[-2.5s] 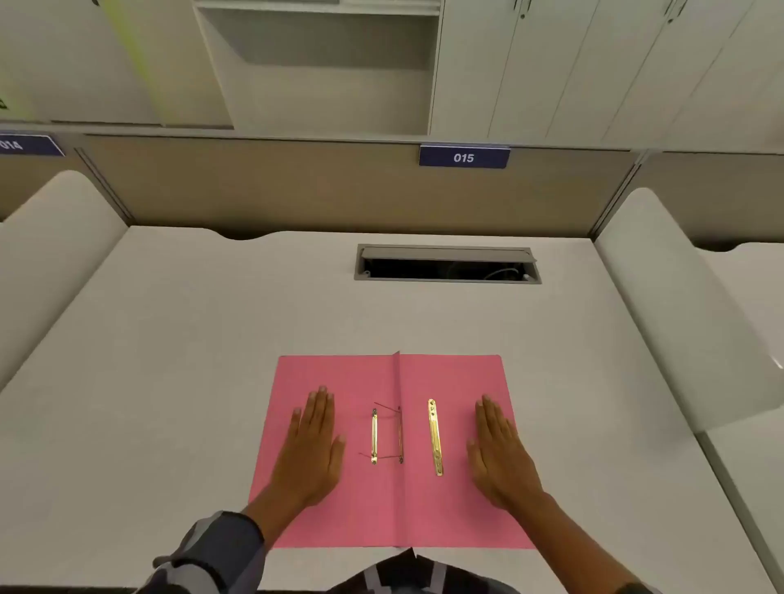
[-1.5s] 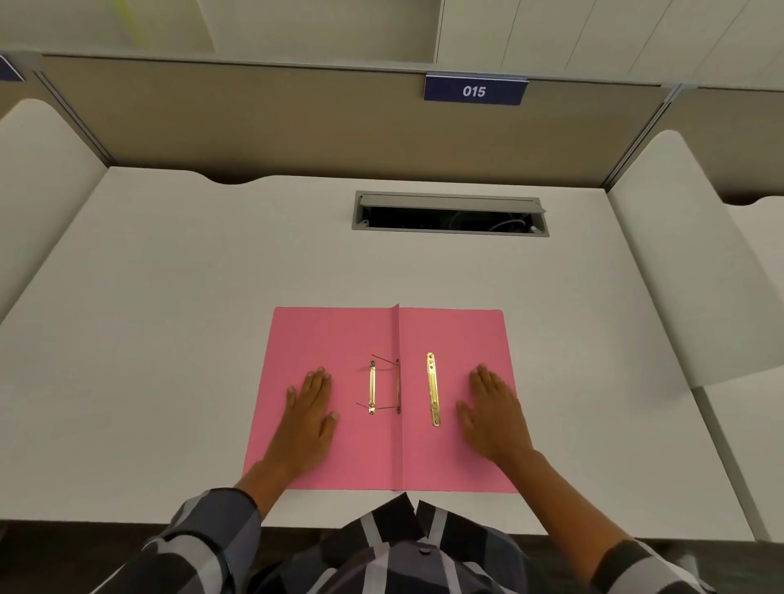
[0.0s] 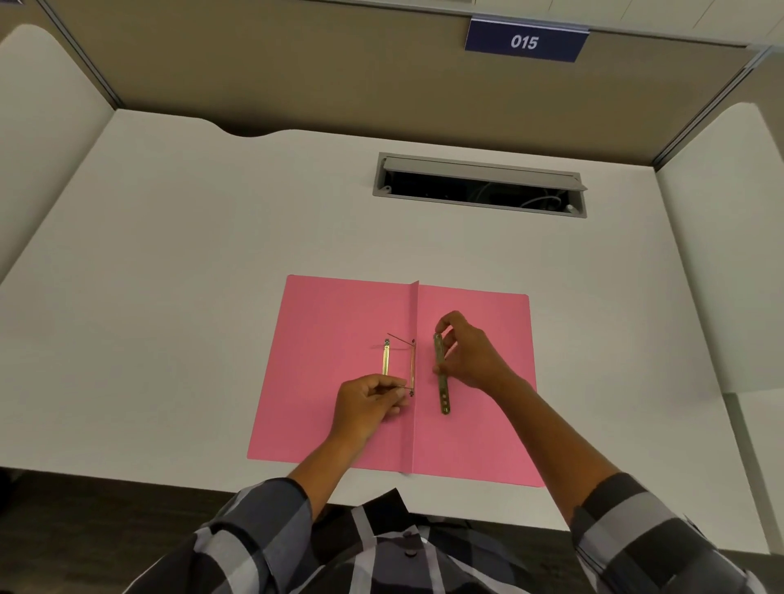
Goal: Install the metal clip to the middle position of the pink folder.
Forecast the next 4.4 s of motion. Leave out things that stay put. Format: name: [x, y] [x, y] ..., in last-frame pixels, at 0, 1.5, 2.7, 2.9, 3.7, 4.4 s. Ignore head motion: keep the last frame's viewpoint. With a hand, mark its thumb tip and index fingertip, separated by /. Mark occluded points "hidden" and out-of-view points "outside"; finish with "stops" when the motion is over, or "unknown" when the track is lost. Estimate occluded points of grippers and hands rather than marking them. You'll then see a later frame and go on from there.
gold metal clip bar with holes: [442, 374] [407, 363] stops
left hand: [402, 392]/[404, 383] [400, 395]/[402, 382] [401, 347]/[407, 335] stops
right hand: [436, 373]/[440, 335] [403, 359]/[413, 324] [405, 362]/[413, 324] [408, 360]/[414, 324] stops

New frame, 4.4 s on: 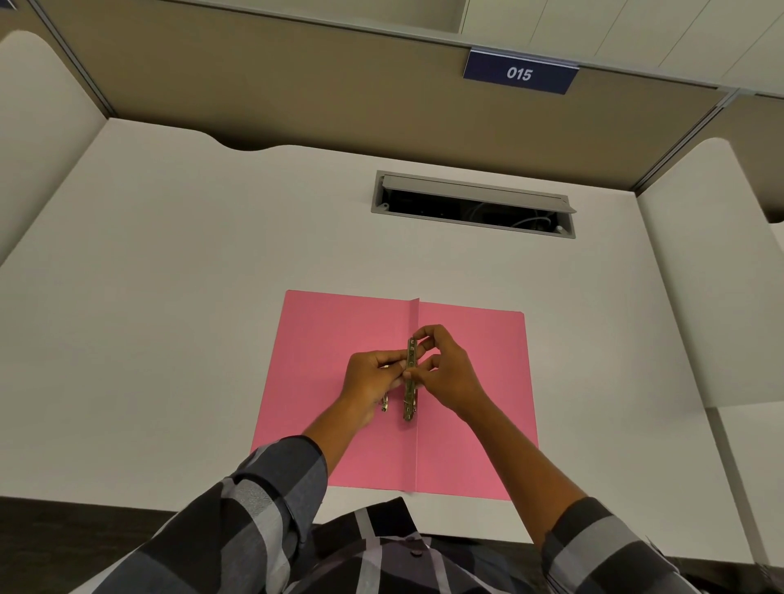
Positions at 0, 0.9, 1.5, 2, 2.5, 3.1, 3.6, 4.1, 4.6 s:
left hand: [402, 368]/[406, 356] [409, 424]/[412, 395] [420, 439]/[418, 396] [419, 448]/[415, 394] [419, 449]/[417, 396] [416, 448]/[415, 394] [416, 449]/[413, 395] [407, 455]/[415, 394] [407, 453]/[418, 391]
right hand: [413, 377]/[418, 343] [406, 384]/[420, 351] [411, 368]/[412, 352] [432, 356]/[429, 356] [430, 350]/[424, 350] [423, 354]/[413, 350] [421, 356]/[422, 350] [420, 399]/[425, 410] [432, 362]/[417, 347]

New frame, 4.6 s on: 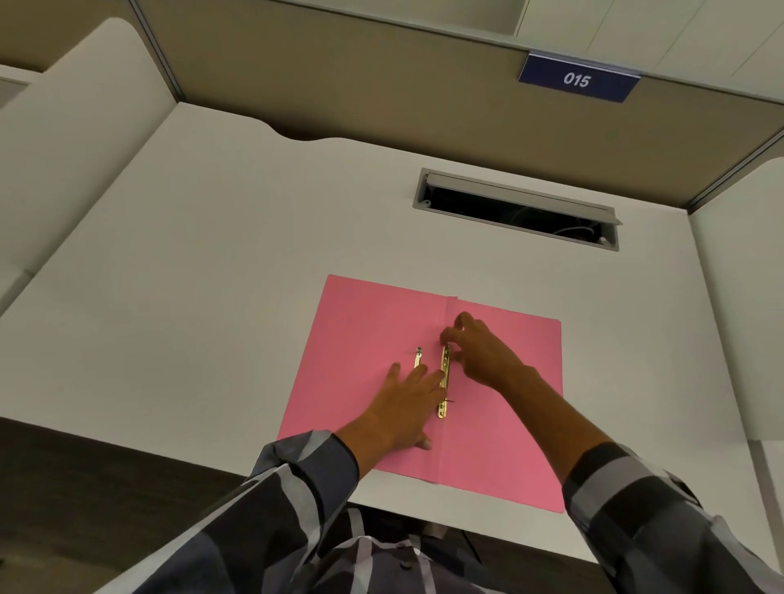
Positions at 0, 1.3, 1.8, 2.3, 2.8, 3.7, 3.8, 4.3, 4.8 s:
right hand: [458, 357]/[444, 341] [445, 414]/[447, 414] [448, 415]/[441, 409] [442, 417]/[435, 427] [439, 429]/[431, 433] [430, 437]/[443, 427] [430, 436]/[443, 427] [456, 378]/[456, 360] [457, 347]/[445, 336]

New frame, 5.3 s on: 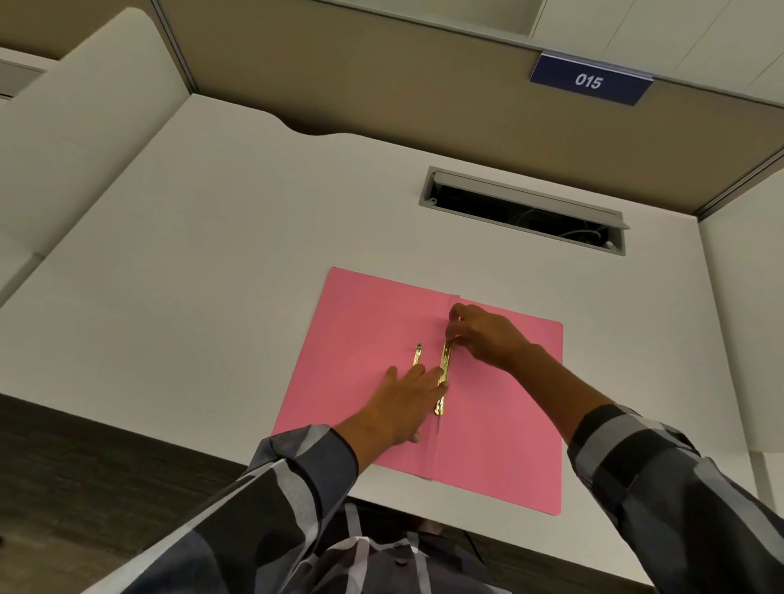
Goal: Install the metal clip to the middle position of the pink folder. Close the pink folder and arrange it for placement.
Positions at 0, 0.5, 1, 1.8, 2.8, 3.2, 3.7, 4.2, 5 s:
pink folder: [439, 386] [439, 386] [439, 386] [439, 386] [439, 386] [439, 382] [481, 387] [490, 395] [487, 396]
left hand: [410, 434]/[439, 379] [410, 435]/[439, 379] [410, 435]/[440, 379] [418, 435]/[438, 373] [315, 341]/[310, 357] [353, 314]/[360, 319] [492, 345]/[491, 337] [442, 376]/[429, 368] [446, 397]/[446, 396]
right hand: [459, 340]/[452, 335] [453, 337]/[447, 336] [454, 337]/[448, 335] [455, 355]/[461, 338] [440, 399]/[454, 389] [444, 399]/[454, 392] [545, 394]/[522, 398] [620, 416]/[575, 418] [585, 438]/[584, 432]

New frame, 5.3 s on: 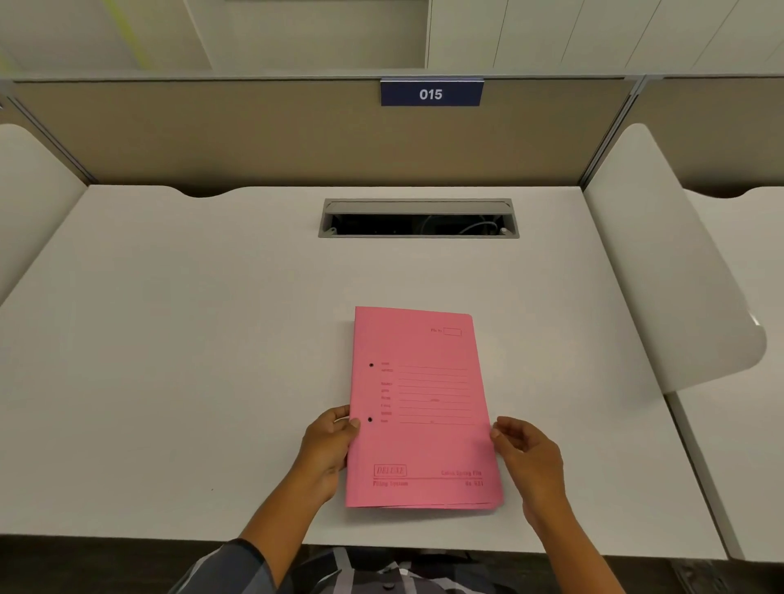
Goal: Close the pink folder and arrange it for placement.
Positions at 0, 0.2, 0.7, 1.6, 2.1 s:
pink folder: [420, 405] [417, 405] [385, 374] [249, 260] [254, 242]
left hand: [357, 420]/[359, 411] [351, 417]/[354, 409] [300, 380]/[308, 374] [177, 261]/[184, 258] [185, 244]/[192, 239]
right hand: [492, 431]/[499, 420] [490, 437]/[498, 423] [449, 413]/[445, 400] [284, 300]/[283, 278] [279, 285]/[263, 265]

